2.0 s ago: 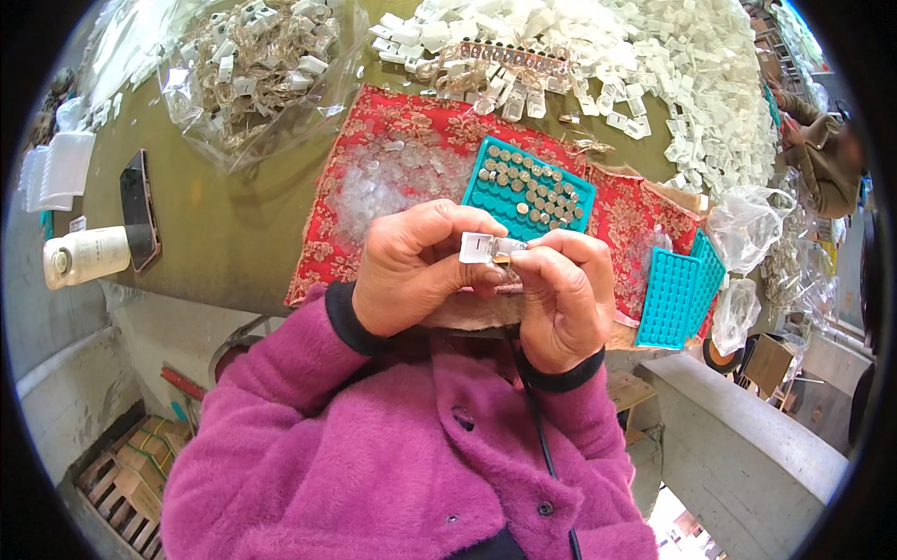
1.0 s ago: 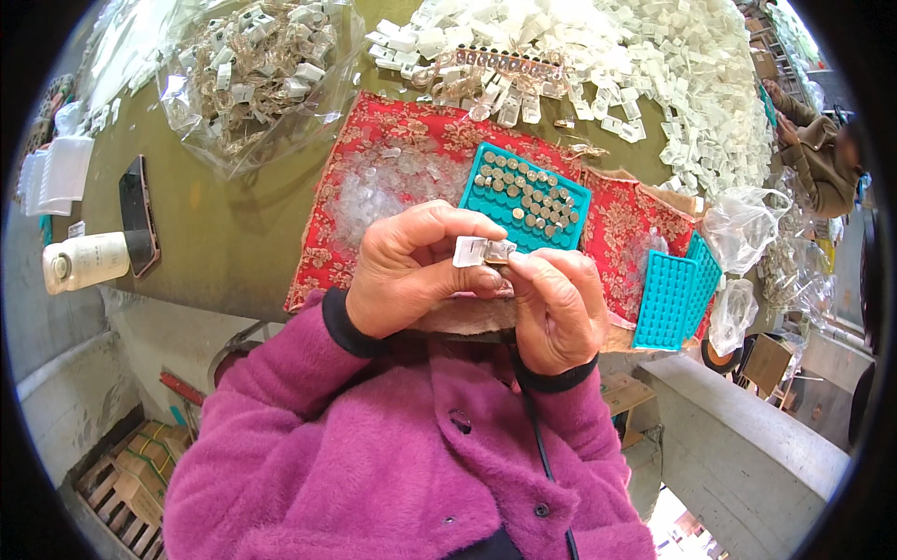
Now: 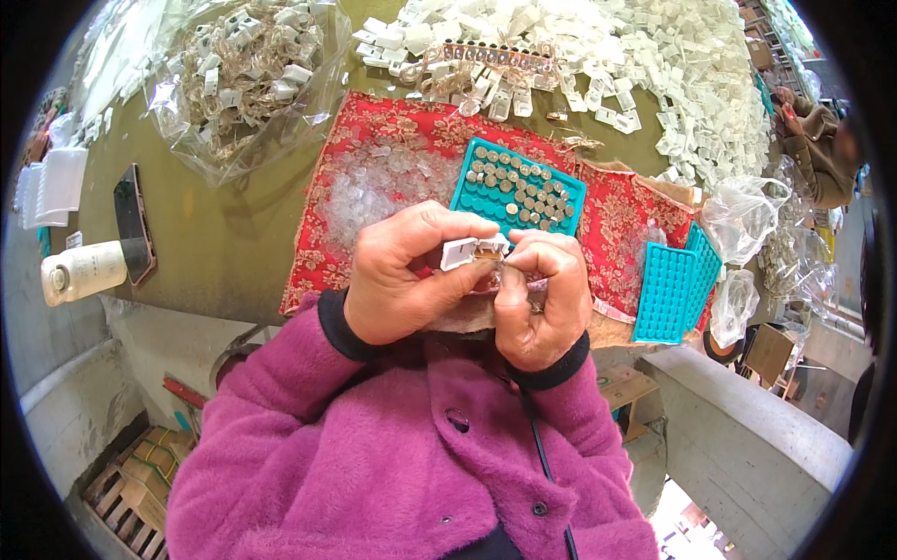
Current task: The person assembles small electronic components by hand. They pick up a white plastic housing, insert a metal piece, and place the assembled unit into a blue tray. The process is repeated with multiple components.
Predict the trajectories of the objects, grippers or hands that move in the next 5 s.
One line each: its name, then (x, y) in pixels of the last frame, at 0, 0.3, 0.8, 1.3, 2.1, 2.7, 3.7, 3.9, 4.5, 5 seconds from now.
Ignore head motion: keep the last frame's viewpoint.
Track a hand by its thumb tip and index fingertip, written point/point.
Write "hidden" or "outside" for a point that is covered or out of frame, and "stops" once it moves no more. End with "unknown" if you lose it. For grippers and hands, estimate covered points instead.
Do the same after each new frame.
white plastic hinged housing: (474, 251) (477, 263) (474, 246) (456, 243) (473, 252) (502, 262) (499, 262) (498, 266) (470, 266) (467, 274)
coiled LED wire with small circuit board: (498, 270) (500, 285) (503, 307) (506, 269) (507, 286) (512, 308) hidden hidden (505, 304) hidden
left hand: (480, 265)/(490, 230) (486, 277)/(488, 239) (477, 263)/(499, 245) (457, 271)/(478, 241) (478, 273)/(494, 246) (492, 295)/(504, 252) (495, 289)/(503, 242) (493, 296)/(505, 259) (476, 284)/(491, 257) (474, 304)/(479, 262)
right hand: (504, 269)/(518, 255) (504, 267)/(520, 263) (508, 270)/(505, 273) (550, 222)/(573, 204) (550, 222)/(558, 217) (533, 284)/(534, 263) (514, 288)/(511, 290) (510, 284)/(510, 293) (540, 271)/(534, 258) (506, 287)/(512, 257)

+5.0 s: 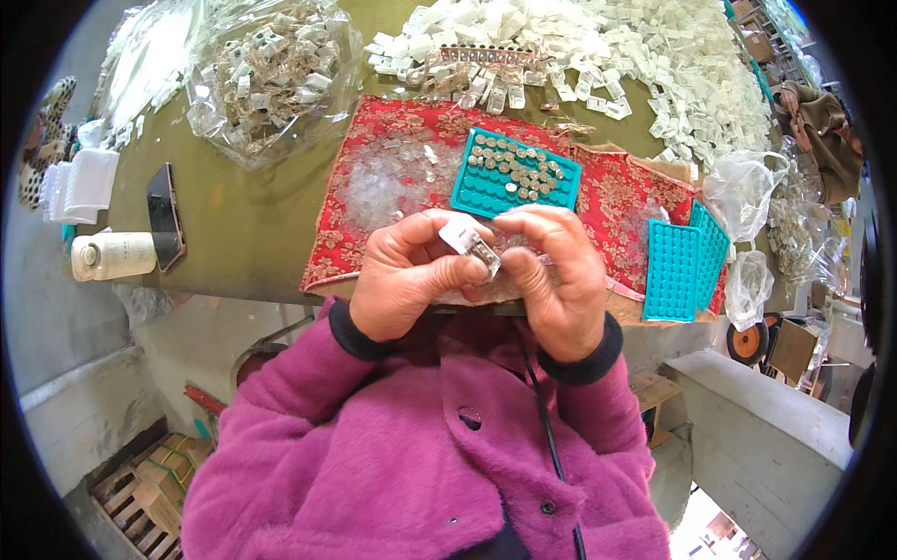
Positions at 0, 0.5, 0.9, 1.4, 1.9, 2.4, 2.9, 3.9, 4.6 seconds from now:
white plastic hinged housing: (469, 242) (462, 263) (465, 277) (439, 314) (371, 279) (373, 263) (419, 261) (462, 276) (340, 157)
coiled LED wire with small circuit board: hidden hidden hidden hidden (388, 308) (393, 308) (403, 310) (425, 314) (361, 218)
left hand: (477, 269)/(481, 232) (457, 286)/(460, 237) (452, 289)/(460, 257) (438, 325)/(438, 296) (367, 289)/(366, 267) (366, 274)/(359, 242) (403, 262)/(418, 239) (448, 265)/(464, 250) (326, 166)/(335, 138)
right hand: (506, 252)/(511, 226) (484, 268)/(472, 284) (479, 275)/(473, 287) (449, 313)/(451, 316) (426, 248)/(430, 230) (445, 246)/(446, 237) (447, 259)/(452, 253) (481, 267)/(488, 264) (565, 110)/(570, 99)

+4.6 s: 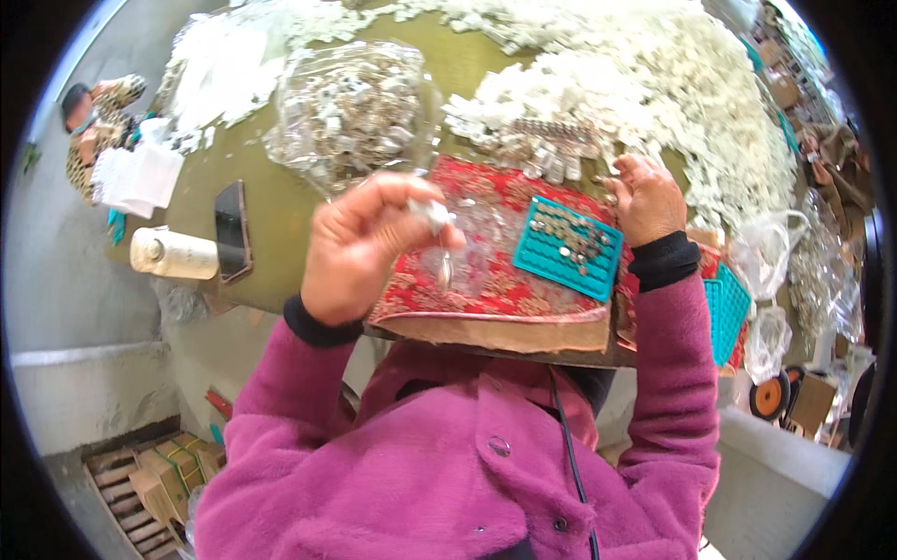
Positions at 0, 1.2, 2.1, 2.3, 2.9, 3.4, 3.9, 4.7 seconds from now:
coiled LED wire with small circuit board: hidden (532, 328) (542, 337) (555, 346) (543, 333) (543, 347) (535, 324) (545, 317)
left hand: (420, 220)/(429, 197) (514, 328)/(520, 315) (531, 332)/(539, 320) (529, 335)/(535, 321) (533, 346)/(533, 334) (529, 359)/(530, 343) (534, 340)/(536, 315) (451, 202)/(453, 197)
right hand: (612, 181)/(617, 171) (535, 335)/(533, 317) (571, 340)/(574, 330) (577, 333)/(575, 321) (557, 339)/(559, 329) (542, 348)/(547, 332) (545, 328)/(553, 317) (555, 318)/(561, 310)

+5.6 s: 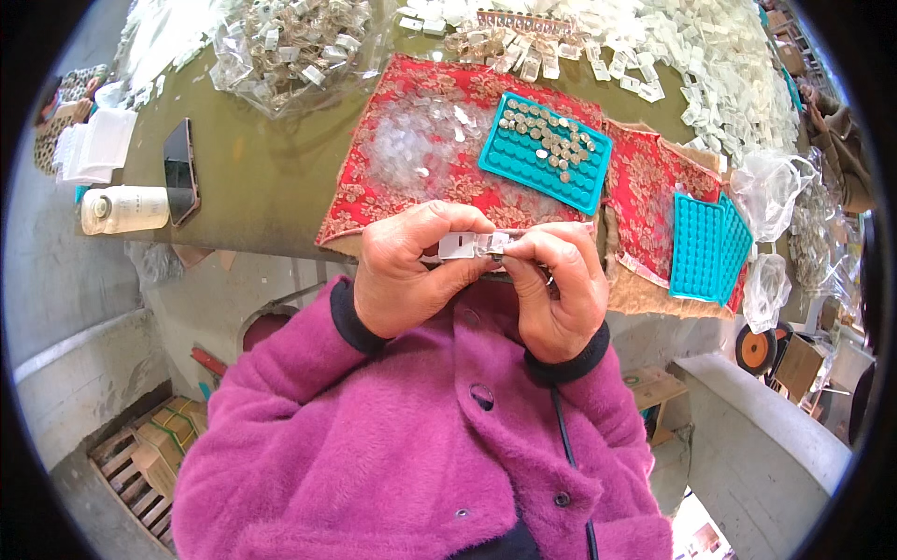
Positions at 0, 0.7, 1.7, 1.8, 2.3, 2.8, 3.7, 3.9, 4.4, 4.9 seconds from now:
white plastic hinged housing: (472, 246) (474, 229) (493, 231) (489, 223) (485, 221) (489, 220) (498, 236) (497, 222) (512, 218) (506, 207)
coiled LED wire with small circuit board: (502, 259) (503, 264) (522, 287) (527, 256) (518, 250) (525, 249) (514, 286) (523, 260) hidden hidden
left hand: (490, 259)/(482, 225) (484, 251)/(491, 208) (494, 241)/(511, 219) (492, 234)/(507, 216) (498, 240)/(510, 217) (489, 240)/(506, 227) (501, 265)/(518, 235) (503, 260)/(517, 222) (508, 260)/(522, 230) (504, 232)/(522, 211)
right hand: (502, 257)/(515, 239) (510, 258)/(522, 236) (528, 255)/(523, 249) (543, 241)/(551, 223) (561, 175)/(572, 166) (566, 181)/(574, 176) (528, 262)/(527, 253) (547, 243)/(540, 238) (519, 242)/(530, 225) (548, 178)/(558, 166)

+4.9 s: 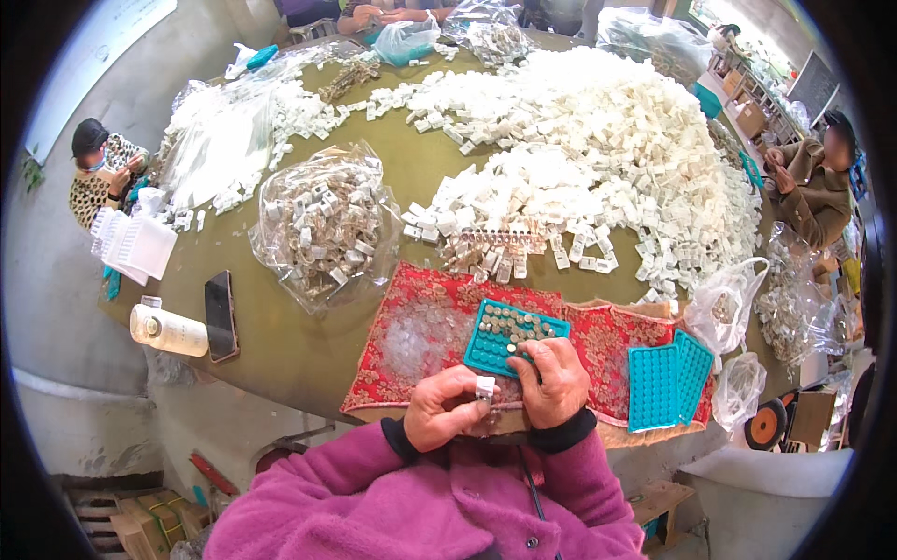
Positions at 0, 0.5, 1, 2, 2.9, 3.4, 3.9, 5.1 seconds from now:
white plastic hinged housing: (485, 388) (484, 381) (475, 403) (455, 441) (464, 415) (457, 415) (448, 418) (419, 401)
left hand: (484, 406)/(497, 390) (483, 401)/(492, 387) (479, 425)/(483, 400) (457, 454)/(465, 442) (457, 419)/(465, 396) (455, 423)/(457, 404) (453, 429)/(452, 404) (414, 412)/(402, 384)
right hand: (519, 360)/(525, 352) (526, 353)/(528, 345) (492, 420)/(494, 423) (473, 452)/(479, 456) (484, 414)/(471, 431) (461, 423)/(462, 430) (453, 417)/(456, 428) (459, 384)/(460, 376)

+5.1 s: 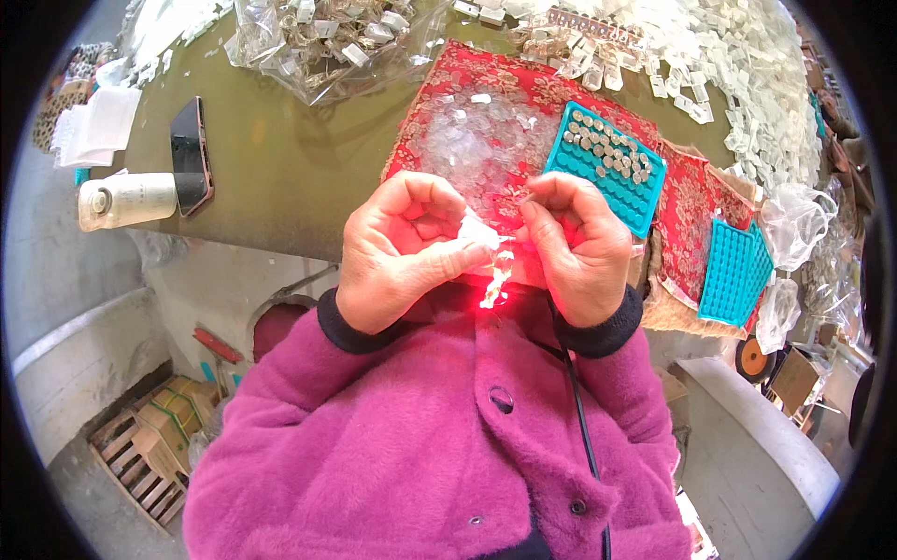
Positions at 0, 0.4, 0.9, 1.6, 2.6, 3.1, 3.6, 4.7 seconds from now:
white plastic hinged housing: (478, 234) (504, 241) (530, 231) (540, 232) (415, 93) hidden hidden hidden
coiled LED wire with small circuit board: (496, 280) (487, 296) (498, 285) (501, 280) (412, 184) hidden hidden hidden
circuit board strip with LED wires: (594, 27) (594, 27) (594, 27) (594, 27) (594, 27) (594, 27) (613, 88) (617, 130)
left hand: (470, 250)/(452, 207) (493, 247)/(492, 220) (518, 226)/(523, 205) (523, 221)/(539, 201) (395, 103)/(417, 73) (476, 14)/outside (551, 76)/(585, 54) (612, 101)/(613, 99)
right hand: (524, 214)/(528, 202) (548, 218)/(553, 215) (558, 226)/(564, 218) (566, 240)/(573, 228) (581, 235)/(588, 221) (608, 225)/(614, 215) (659, 111)/(612, 106) (633, 136)/(643, 109)

